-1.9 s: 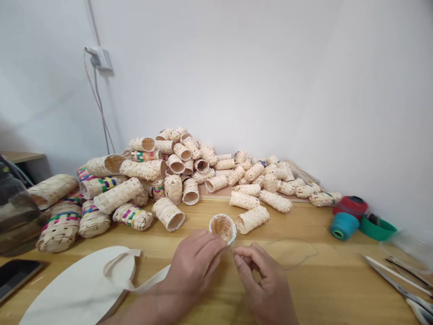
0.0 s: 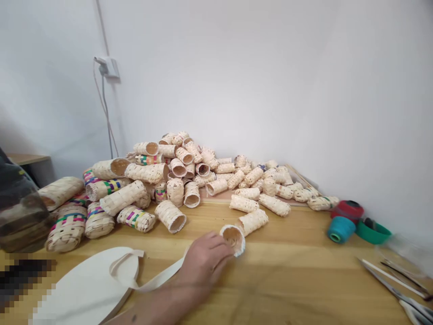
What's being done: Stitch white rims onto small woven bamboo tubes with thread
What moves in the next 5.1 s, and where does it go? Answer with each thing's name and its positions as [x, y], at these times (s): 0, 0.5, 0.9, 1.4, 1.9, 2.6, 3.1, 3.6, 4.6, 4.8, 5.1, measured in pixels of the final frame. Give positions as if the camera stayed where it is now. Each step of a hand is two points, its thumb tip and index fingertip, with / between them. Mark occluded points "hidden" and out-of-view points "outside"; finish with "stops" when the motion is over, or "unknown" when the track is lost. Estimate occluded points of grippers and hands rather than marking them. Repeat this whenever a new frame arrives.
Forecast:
woven bamboo tube with blue-stitched white rim: [232, 241] [222, 248] [215, 245] [210, 245] [215, 247] [205, 230] [210, 253] [212, 261] [212, 273] [211, 274] [211, 280]
thin blue sewing thread: [251, 269] [256, 278] [229, 249] [222, 227] [226, 223] [226, 241] [242, 213] [220, 238] [225, 244] [232, 241] [224, 249]
left hand: [229, 249]/[234, 257] [223, 238]/[227, 243] [216, 231]/[220, 237] [209, 221]/[211, 229] [209, 219]/[208, 228] [196, 212]/[198, 216] [209, 218]/[206, 228] [217, 226]/[213, 237] [222, 237]/[217, 251] [222, 237]/[217, 252] [223, 242]/[220, 257]

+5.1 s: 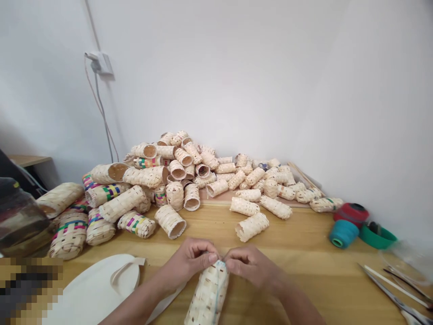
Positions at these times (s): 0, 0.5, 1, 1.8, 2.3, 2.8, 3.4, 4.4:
woven bamboo tube with blue-stitched white rim: [208, 294] [208, 297] [217, 307] [208, 313] [207, 298] [211, 293] [210, 298] [208, 311]
thin blue sewing thread: [222, 261] [224, 265] [228, 272] [246, 256] [234, 256] [223, 249] [225, 258] [230, 269]
left hand: [220, 256]/[218, 268] [219, 260]/[216, 272] [225, 269]/[217, 283] [220, 273]/[217, 287] [217, 249]/[210, 264] [220, 246]/[212, 261] [220, 255]/[216, 269] [224, 268]/[221, 282]
right hand: [225, 264]/[227, 277] [230, 254]/[233, 269] [238, 243]/[240, 260] [288, 208]/[292, 223] [250, 225]/[251, 220] [229, 245]/[230, 254] [234, 240]/[222, 245] [243, 231]/[247, 248]

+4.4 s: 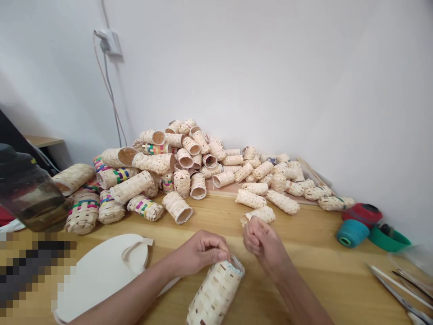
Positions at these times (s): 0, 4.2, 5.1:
woven bamboo tube with blue-stitched white rim: [216, 292] [235, 264] [245, 298]
thin blue sewing thread: [238, 256] [303, 297] [251, 257]
left hand: [233, 255]/[228, 268] [236, 242]/[230, 254] [237, 241]/[239, 248]

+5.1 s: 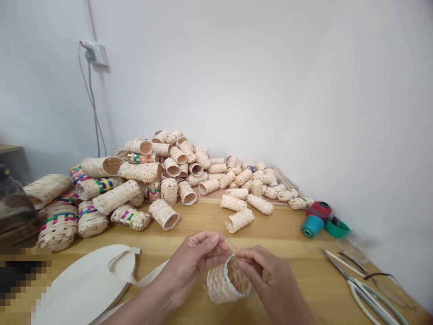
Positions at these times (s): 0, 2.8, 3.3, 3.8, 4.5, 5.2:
woven bamboo tube with blue-stitched white rim: [227, 281] [227, 257] [227, 256] [232, 257] [230, 258] [225, 257]
thin blue sewing thread: [232, 247] [238, 241] [224, 238] [227, 223] [235, 228] [227, 228]
left hand: [221, 235]/[223, 241] [221, 217]/[222, 214] [222, 217]/[227, 212] [217, 214]/[220, 202] [233, 224]/[230, 228] [215, 233]/[215, 232]
right hand: [240, 262]/[234, 262] [253, 233]/[251, 239] [229, 239]/[228, 247] [233, 230]/[233, 239] [238, 229]/[236, 237] [236, 227]/[235, 233]

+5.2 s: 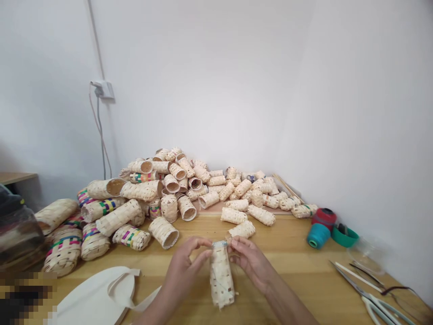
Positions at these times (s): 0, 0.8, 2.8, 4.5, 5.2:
woven bamboo tube with blue-stitched white rim: [221, 274] [223, 281] [240, 286] [242, 281] [245, 284]
thin blue sewing thread: [223, 244] [228, 249] [249, 254] [241, 254] [242, 253]
left hand: [211, 249]/[212, 248] [223, 252]/[225, 256] [233, 272]/[232, 239] [196, 260]/[195, 240] [237, 254]/[231, 268]
right hand: [232, 241]/[233, 248] [234, 246]/[234, 254] [260, 244]/[257, 252] [255, 250]/[252, 259] [255, 251]/[251, 260]

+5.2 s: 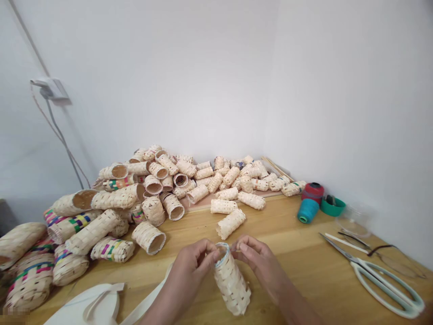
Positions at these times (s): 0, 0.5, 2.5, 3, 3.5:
woven bamboo tube with blue-stitched white rim: [231, 280] [226, 285] [243, 287] [213, 288] [187, 288]
thin blue sewing thread: [227, 247] [222, 256] [224, 280] [217, 266] [95, 300]
left hand: [221, 250]/[217, 265] [212, 244]/[207, 260] unknown
right hand: [240, 243]/[238, 252] [238, 244]/[236, 254] [250, 263]/[268, 267] [246, 265]/[255, 265] [205, 289]/[212, 254]

